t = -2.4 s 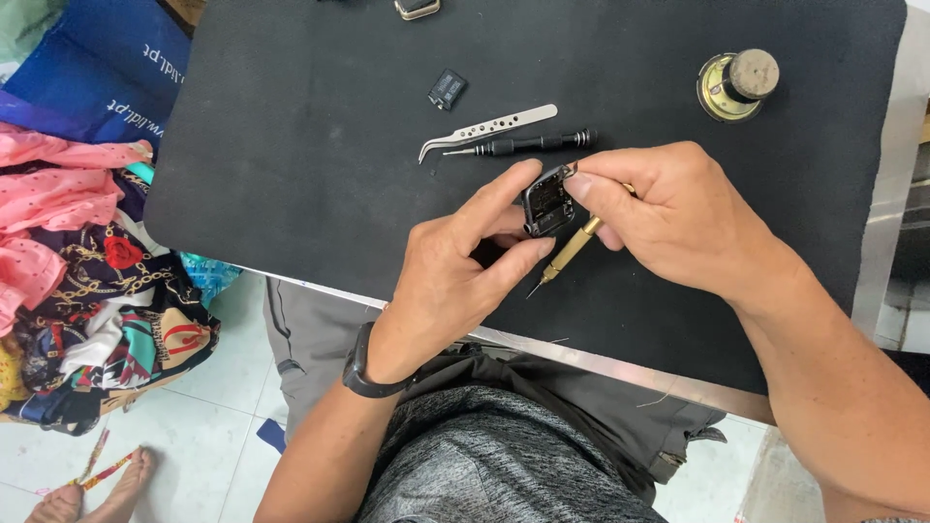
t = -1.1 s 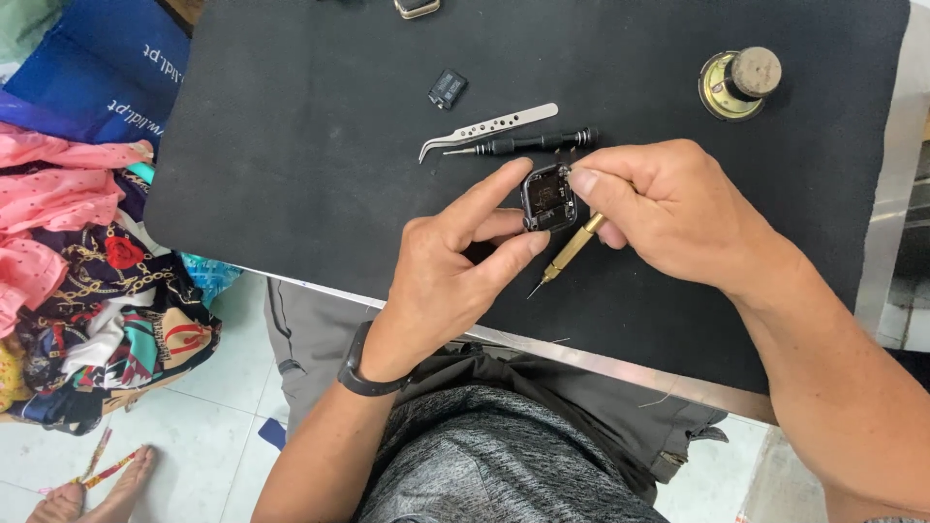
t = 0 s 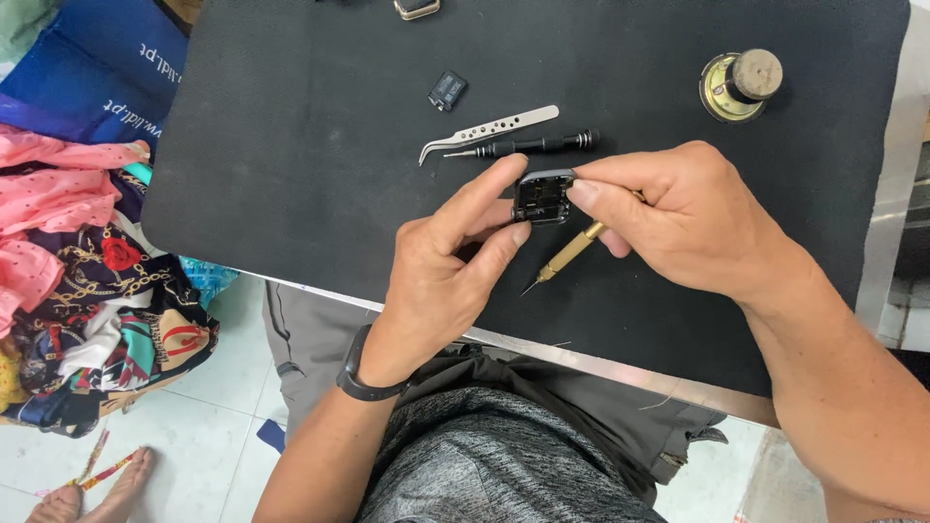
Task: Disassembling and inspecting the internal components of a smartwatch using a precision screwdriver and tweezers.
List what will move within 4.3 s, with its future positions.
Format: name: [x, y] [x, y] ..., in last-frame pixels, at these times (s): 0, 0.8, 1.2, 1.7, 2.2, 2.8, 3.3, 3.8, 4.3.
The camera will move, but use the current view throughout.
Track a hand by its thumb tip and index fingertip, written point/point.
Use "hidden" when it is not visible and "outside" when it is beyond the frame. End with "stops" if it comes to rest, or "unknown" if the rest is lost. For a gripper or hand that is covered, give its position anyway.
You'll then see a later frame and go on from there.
opened black smartwatch body: [543, 198] [542, 202] [538, 205] [541, 212] [540, 216] [537, 220] [541, 218] [523, 279] [523, 276]
gold precision screwdriver: [578, 244] [581, 250] [577, 262] [574, 262] [572, 265] [583, 263] [687, 190] [673, 185] [573, 262]
left hand: [518, 229]/[518, 161] [535, 244]/[520, 160] [538, 245]/[514, 167] [555, 253]/[532, 174] [553, 247]/[535, 177] [547, 243]/[534, 183] [551, 243]/[541, 182] [526, 302]/[529, 252] [520, 304]/[531, 245]
right hand: [582, 189]/[579, 227] [574, 188]/[622, 248] [570, 203]/[599, 260] [564, 212]/[609, 260] [565, 216]/[601, 265] [592, 214]/[564, 227] [655, 194]/[639, 145] [649, 168]/[642, 148] [585, 266]/[602, 273]

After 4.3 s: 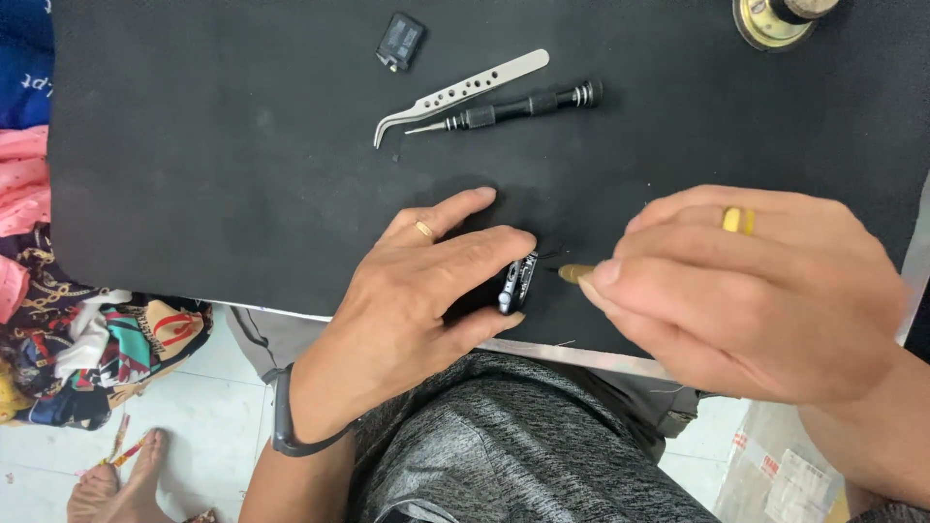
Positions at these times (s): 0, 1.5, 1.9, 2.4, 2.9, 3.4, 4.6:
opened black smartwatch body: [517, 282] [516, 286] [517, 286] [516, 286] [517, 289] [515, 302] [517, 288]
gold precision screwdriver: [577, 273] [548, 265] hidden hidden hidden hidden hidden
right hand: [593, 279]/[614, 285] [560, 245]/[570, 250] [526, 234]/[516, 244] [519, 250]/[545, 261] [567, 223]/[492, 257] [536, 273]/[487, 277] [515, 249]/[520, 257]

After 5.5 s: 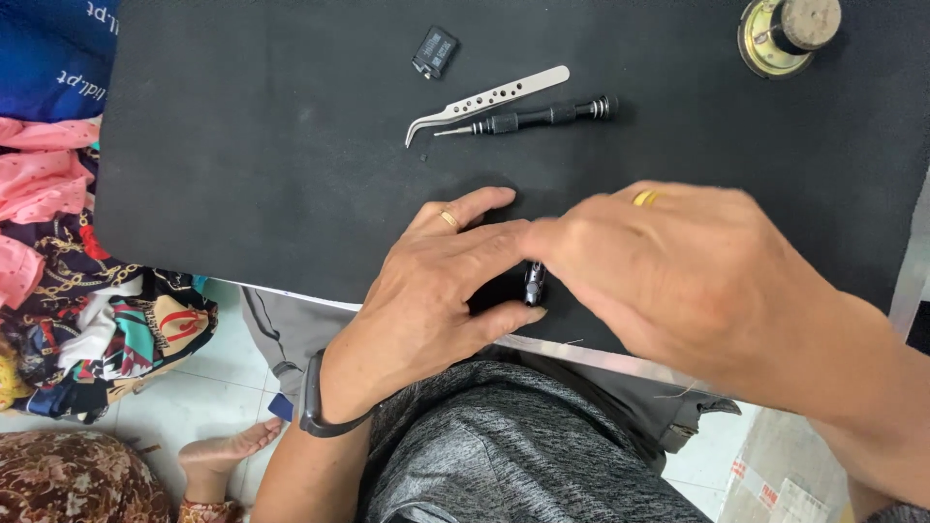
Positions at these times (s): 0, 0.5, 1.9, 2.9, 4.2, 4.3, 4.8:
left hand: [538, 311]/[549, 237] [536, 309]/[545, 250] [538, 311]/[553, 244] [537, 311]/[547, 239] [551, 305]/[553, 251] [547, 304]/[555, 248] [539, 292]/[556, 247]
right hand: [561, 229]/[536, 250] [565, 259]/[523, 264] [564, 231]/[539, 254] [552, 238]/[559, 235] [601, 247]/[563, 280] [594, 243]/[578, 282] [585, 255]/[562, 292]

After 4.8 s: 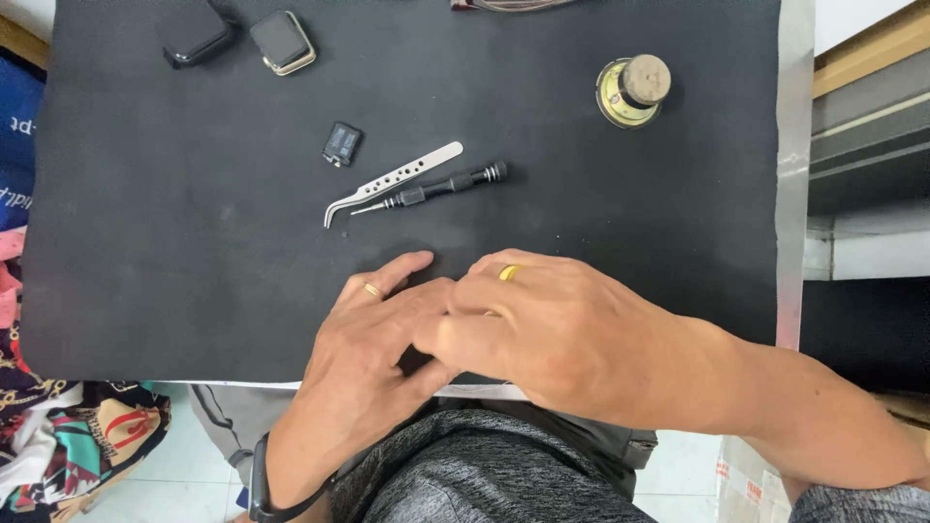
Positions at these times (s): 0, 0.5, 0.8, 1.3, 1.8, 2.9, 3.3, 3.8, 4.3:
opened black smartwatch body: hidden hidden [454, 353] hidden hidden [457, 340] [458, 331] [455, 350] hidden
right hand: [471, 309]/[456, 345] [449, 309]/[442, 333] [461, 307]/[444, 326] [460, 313]/[436, 342] [456, 322]/[439, 348] [488, 287]/[449, 313] [465, 287]/[456, 307] [468, 302]/[454, 339] [460, 325]/[436, 354]

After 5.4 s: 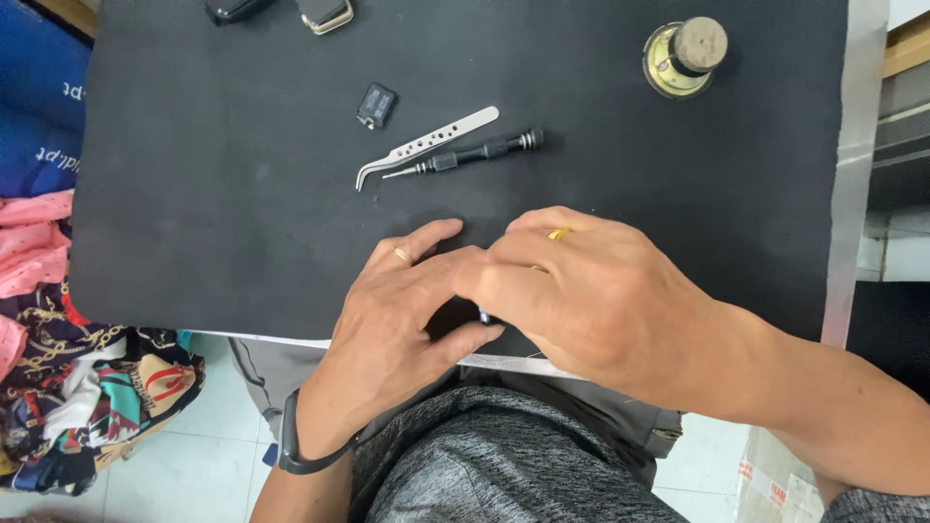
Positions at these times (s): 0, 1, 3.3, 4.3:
right hand: [510, 249]/[481, 289] [479, 258]/[471, 243] [579, 279]/[606, 279] [605, 227]/[612, 230]

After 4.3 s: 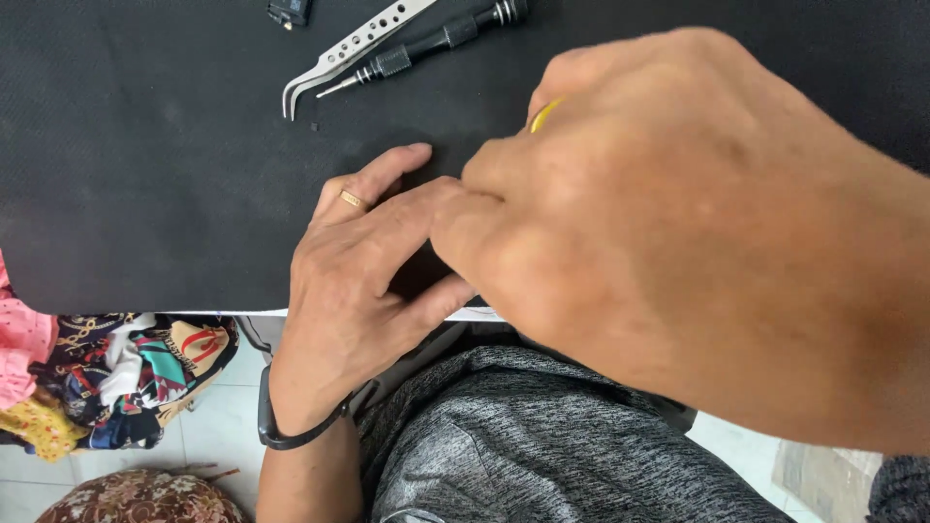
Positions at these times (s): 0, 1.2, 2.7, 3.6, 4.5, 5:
opened black smartwatch body: hidden hidden hidden [472, 246] [469, 267] hidden
right hand: [631, 132]/[640, 134] [751, 72]/[743, 87] [501, 228]/[492, 266] [506, 178]/[433, 182] [485, 225]/[459, 255] [523, 206]/[459, 272]

